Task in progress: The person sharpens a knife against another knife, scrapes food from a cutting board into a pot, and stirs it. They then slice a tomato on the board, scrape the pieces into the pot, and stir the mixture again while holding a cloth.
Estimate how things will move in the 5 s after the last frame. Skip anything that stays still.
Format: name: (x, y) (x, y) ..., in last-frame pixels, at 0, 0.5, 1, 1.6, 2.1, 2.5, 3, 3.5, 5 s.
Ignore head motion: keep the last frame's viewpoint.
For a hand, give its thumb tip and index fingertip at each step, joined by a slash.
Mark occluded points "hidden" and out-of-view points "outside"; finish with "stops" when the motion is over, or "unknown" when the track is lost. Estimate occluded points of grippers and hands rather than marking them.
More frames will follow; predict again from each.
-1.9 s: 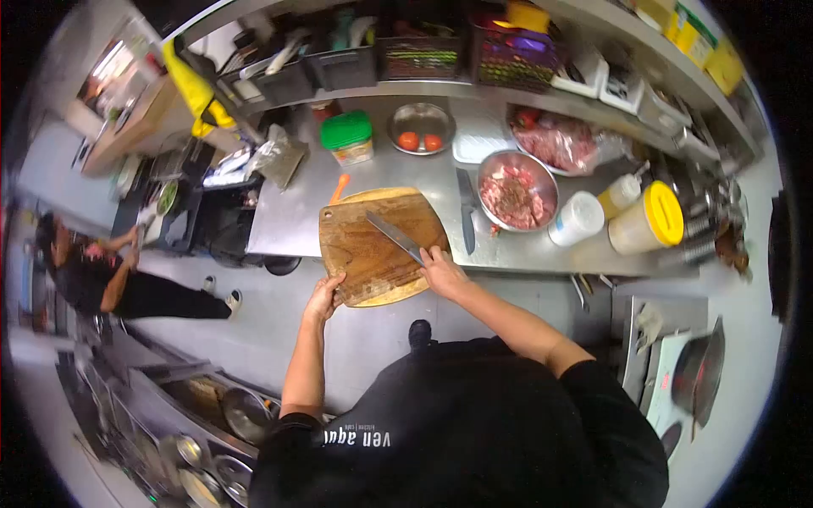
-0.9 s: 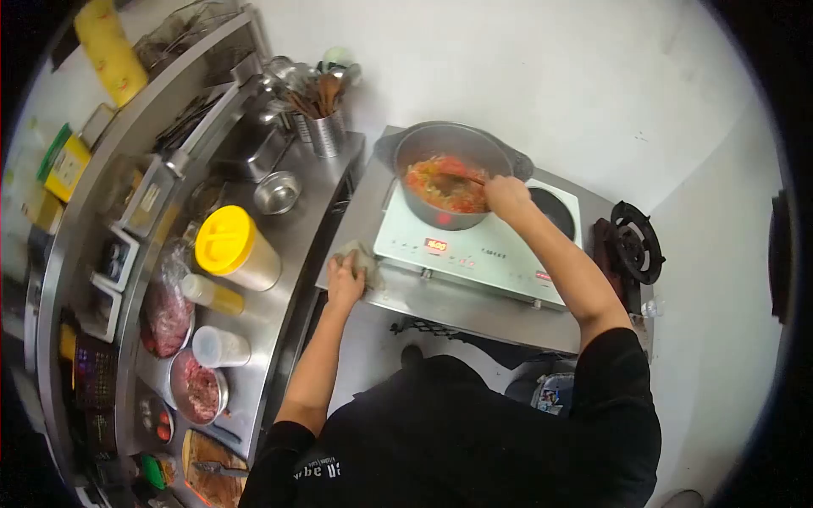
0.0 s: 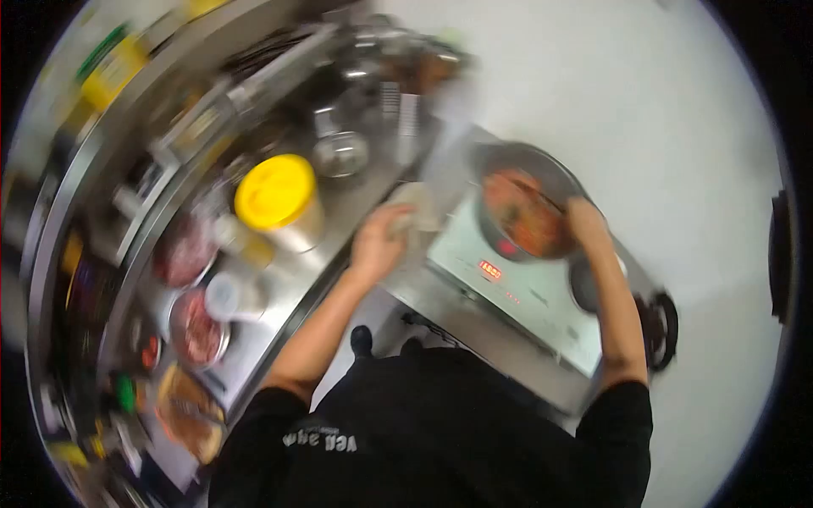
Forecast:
beige cloth: (414, 210) hidden hidden (462, 185) (476, 160) stops
wooden spatula: (539, 196) hidden hidden (564, 246) (531, 204) (532, 186) (544, 205) (553, 241) (540, 182)

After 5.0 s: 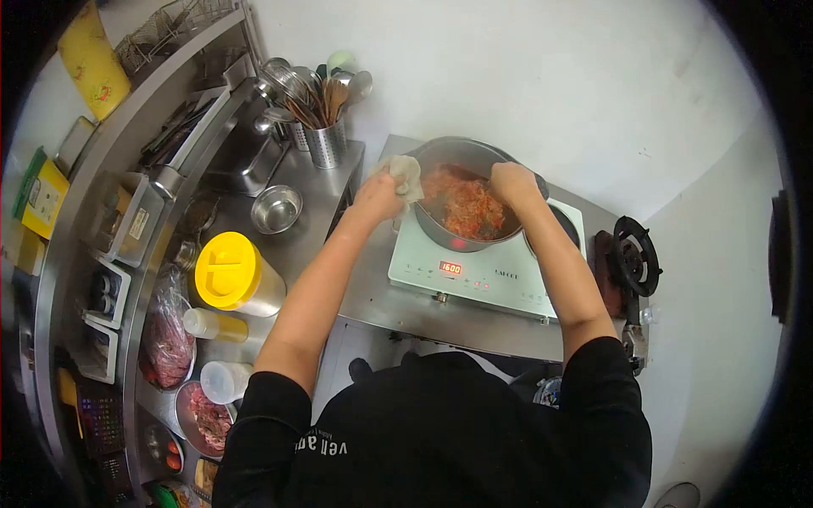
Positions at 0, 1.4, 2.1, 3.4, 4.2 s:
wooden spatula: (470, 175) (487, 180) (491, 235) (475, 207) (484, 190)
right hand: (495, 181)/(498, 184) (517, 194)/(519, 193) (527, 231)/(528, 231) (509, 199)/(508, 196) (517, 196)/(521, 192)

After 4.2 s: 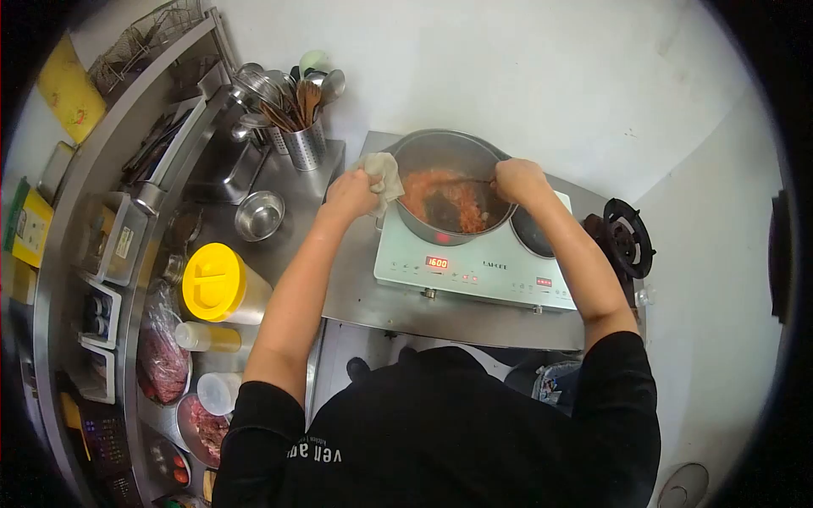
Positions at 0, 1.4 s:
right hand: (499, 186)/(503, 181) (479, 181)/(487, 178)

